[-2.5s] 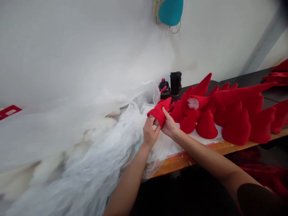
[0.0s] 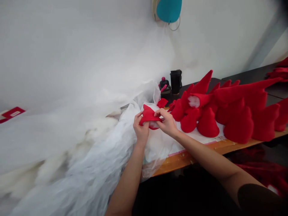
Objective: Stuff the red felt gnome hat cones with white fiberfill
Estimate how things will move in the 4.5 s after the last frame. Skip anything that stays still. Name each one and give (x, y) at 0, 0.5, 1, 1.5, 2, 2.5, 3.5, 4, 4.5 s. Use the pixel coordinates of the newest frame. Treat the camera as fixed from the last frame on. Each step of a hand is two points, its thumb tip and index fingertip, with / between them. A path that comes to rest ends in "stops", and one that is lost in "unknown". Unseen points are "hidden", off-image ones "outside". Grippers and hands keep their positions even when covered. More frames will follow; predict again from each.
stuffed red felt hat cone: (149, 116) (153, 115) (149, 112) (148, 113) (159, 110) (156, 112) (191, 85) stops
left hand: (148, 119)/(147, 117) (149, 121)/(147, 120) (151, 118)/(144, 111) (144, 122)/(144, 124) (156, 123)/(153, 119) (150, 122)/(148, 125) (149, 119)/(147, 119) (151, 119)/(151, 119) (158, 140)/(155, 129)
right hand: (156, 120)/(155, 117) (161, 117)/(160, 116) (155, 120)/(156, 115) (158, 124)/(161, 123) (160, 108)/(157, 106) (156, 113)/(154, 113) (192, 85)/(178, 89) (188, 88)/(184, 86) (159, 109)/(158, 109)

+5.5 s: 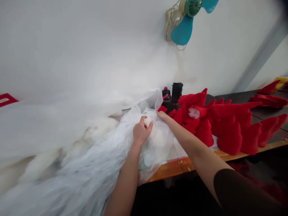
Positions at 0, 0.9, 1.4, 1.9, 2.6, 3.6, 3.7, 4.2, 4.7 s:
red felt hat cone: (162, 109) (156, 120) (158, 118) (159, 117) (156, 123) (163, 126) stops
left hand: (152, 122)/(148, 118) (154, 119)/(150, 121) (159, 122)/(154, 121) (157, 121)/(157, 125) (154, 122)/(152, 122) (163, 128)/(162, 123) (165, 130)/(162, 123) (156, 130)/(157, 127) (159, 130)/(158, 131)
right hand: (155, 106)/(155, 107) (160, 118)/(164, 114) (155, 129)/(155, 128) (156, 126)/(155, 128) (158, 126)/(159, 121) (159, 123)/(164, 124) (160, 123)/(162, 121) (160, 126)/(163, 126) (159, 125)/(159, 122)

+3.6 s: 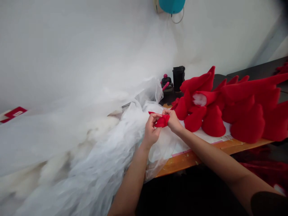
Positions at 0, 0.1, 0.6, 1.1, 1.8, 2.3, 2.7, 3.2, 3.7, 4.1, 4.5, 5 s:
red felt hat cone: (162, 121) (161, 121) (159, 121) (161, 120) (158, 121) (154, 119) (158, 124) (160, 124) (163, 118) (160, 122) (159, 122) (165, 120)
left hand: (163, 123)/(161, 117) (165, 124)/(161, 118) (157, 124)/(157, 122) (159, 124)/(159, 126) (157, 121)/(157, 124) (152, 119)/(155, 117) (155, 122)/(156, 120) (156, 121)/(156, 122) (145, 117)/(143, 114) (147, 115)/(146, 113) (152, 116)/(151, 114) (157, 123)/(154, 111)
right hand: (159, 117)/(165, 117) (160, 117)/(162, 115) (160, 120)/(164, 119) (159, 119)/(159, 116) (161, 118)/(157, 112) (157, 118)/(153, 110) (157, 124)/(150, 115) (160, 123)/(152, 113) (164, 115)/(158, 109) (158, 120)/(156, 117) (156, 120)/(152, 116) (159, 116)/(160, 116)

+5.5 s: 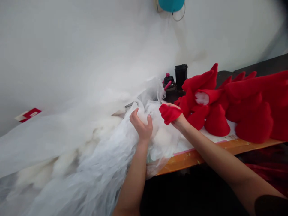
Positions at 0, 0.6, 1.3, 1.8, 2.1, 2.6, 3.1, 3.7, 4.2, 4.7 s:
red felt hat cone: (170, 113) (155, 119) (158, 127) (157, 120) (153, 124) (154, 126) (154, 125) (154, 127) (137, 121) (145, 127)
left hand: (149, 118)/(141, 110) (152, 119)/(151, 118) (155, 116)/(152, 124) (139, 115)/(146, 112) (145, 113)/(152, 114) (152, 115)/(159, 123) (134, 113)/(144, 112) (135, 113)/(145, 123) (118, 117)/(129, 121) (126, 112)/(132, 116)
right hand: (166, 108)/(165, 108) (157, 118)/(159, 115) (161, 130)/(156, 126) (156, 116)/(154, 115) (153, 120)/(151, 121) (151, 137)/(151, 132) (150, 128)/(147, 129) (148, 139)/(156, 142) (154, 117)/(152, 119) (154, 132)/(147, 127)

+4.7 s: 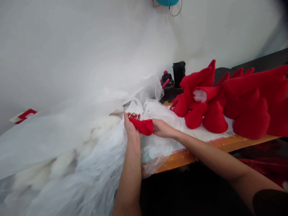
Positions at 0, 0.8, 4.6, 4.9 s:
red felt hat cone: (143, 126) (150, 102) (150, 112) (151, 113)
wad of white fiberfill: (159, 141) (162, 118) (152, 120) (152, 124)
left hand: (124, 111)/(130, 115) (150, 112)/(142, 110) (150, 116)/(148, 115) unknown
right hand: (152, 131)/(145, 126) (159, 111)/(157, 110) (154, 123)/(152, 122) (154, 124)/(153, 125)

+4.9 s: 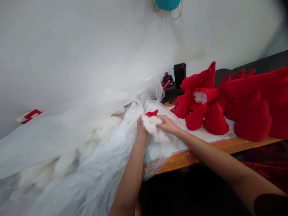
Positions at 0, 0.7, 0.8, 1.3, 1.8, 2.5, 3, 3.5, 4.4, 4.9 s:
wad of white fiberfill: (153, 125) (153, 126) (157, 126) (158, 127) (156, 130) (159, 129) (152, 125) (156, 122) hidden hidden
right hand: (154, 125)/(154, 126) (154, 122)/(155, 115) (156, 122)/(157, 118) (157, 119)/(158, 117) (152, 125)/(153, 118) (159, 118)/(159, 113) (153, 129)/(150, 116) (156, 121)/(158, 116) (161, 120)/(159, 115) (161, 121)/(162, 119)

